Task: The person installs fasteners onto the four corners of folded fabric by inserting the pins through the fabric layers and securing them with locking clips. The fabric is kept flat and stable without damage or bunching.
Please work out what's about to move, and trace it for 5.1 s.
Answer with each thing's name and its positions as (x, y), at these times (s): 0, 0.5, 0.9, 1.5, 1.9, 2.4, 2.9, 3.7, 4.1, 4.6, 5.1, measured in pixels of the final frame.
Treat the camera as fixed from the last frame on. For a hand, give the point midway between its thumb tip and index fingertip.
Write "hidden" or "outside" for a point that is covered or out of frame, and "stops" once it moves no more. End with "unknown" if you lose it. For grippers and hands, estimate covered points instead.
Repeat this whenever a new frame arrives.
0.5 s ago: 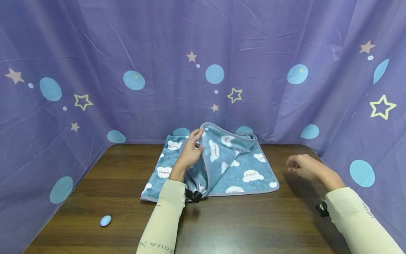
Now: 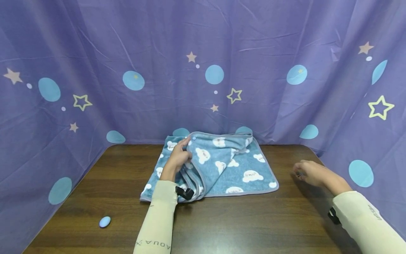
small locking clip: (299, 175) (299, 176) (297, 175) (293, 174) (291, 174) (287, 174) (282, 173) (283, 174) (282, 174) (279, 169) (272, 162)
left hand: (186, 147) (185, 154) (185, 153) (205, 153) (223, 166) (236, 186) (236, 195) (237, 190) (245, 189) (252, 180) (252, 163)
right hand: (291, 176) (293, 178) (294, 179) (288, 175) (285, 175) (281, 176) (277, 175) (277, 175) (277, 175) (274, 170) (268, 164)

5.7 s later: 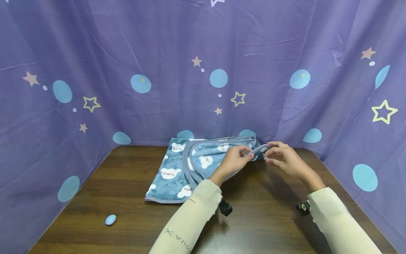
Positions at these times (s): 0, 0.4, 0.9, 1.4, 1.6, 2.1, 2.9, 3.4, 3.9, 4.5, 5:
light blue oval pin fastener: (110, 219) (110, 219) (110, 219) (110, 219) (110, 219) (110, 219) (110, 219) (110, 219) (110, 219) (113, 217) (117, 207)
left hand: (249, 154) (250, 155) (248, 154) (249, 156) (248, 157) (242, 161) (193, 176) (160, 188) (132, 208) (116, 218) (116, 210)
right hand: (261, 160) (258, 155) (259, 148) (257, 147) (257, 148) (257, 150) stops

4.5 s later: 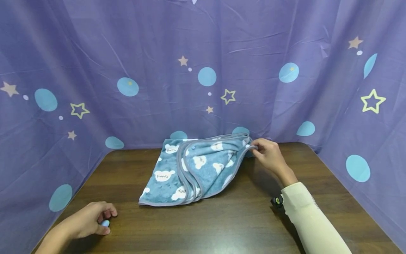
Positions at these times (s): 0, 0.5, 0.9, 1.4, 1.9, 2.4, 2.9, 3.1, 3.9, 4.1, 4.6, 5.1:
light blue oval pin fastener: (105, 224) (109, 214) (120, 194) (145, 164) (175, 153) (206, 152) (229, 150) (233, 148) stops
left hand: (108, 225) (109, 216) (120, 194) (143, 163) (172, 153) (204, 151) (227, 150) (230, 148) stops
right hand: (247, 148) (247, 148) (247, 148) (246, 149) (245, 151) (243, 152) (241, 153) (239, 154) stops

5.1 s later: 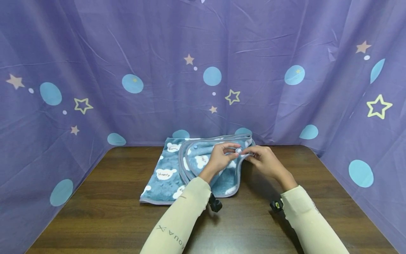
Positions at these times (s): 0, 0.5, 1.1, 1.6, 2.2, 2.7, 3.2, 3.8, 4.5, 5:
blue bear-print fleece blanket: (200, 169) (200, 169) (200, 169) (202, 169) (208, 169) stops
light blue oval pin fastener: (238, 150) (239, 152) (242, 155) (249, 161) hidden hidden (267, 181) stops
left hand: (235, 150) (236, 152) (234, 156) (204, 157) (168, 163) (153, 171) stops
right hand: (239, 156) (240, 156) (243, 159) (249, 165) (266, 178) (271, 185) (270, 192) (241, 170) (197, 155) (184, 151)

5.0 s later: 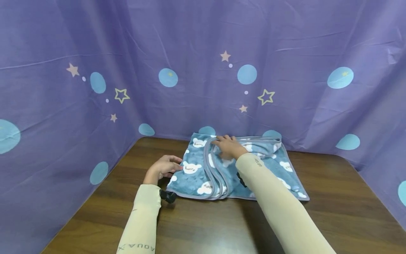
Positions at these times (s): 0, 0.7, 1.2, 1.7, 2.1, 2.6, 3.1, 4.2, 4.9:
right hand: (210, 148) (207, 150) (204, 151) (212, 145) (219, 141) (241, 144) (274, 155) (289, 201) (294, 197)

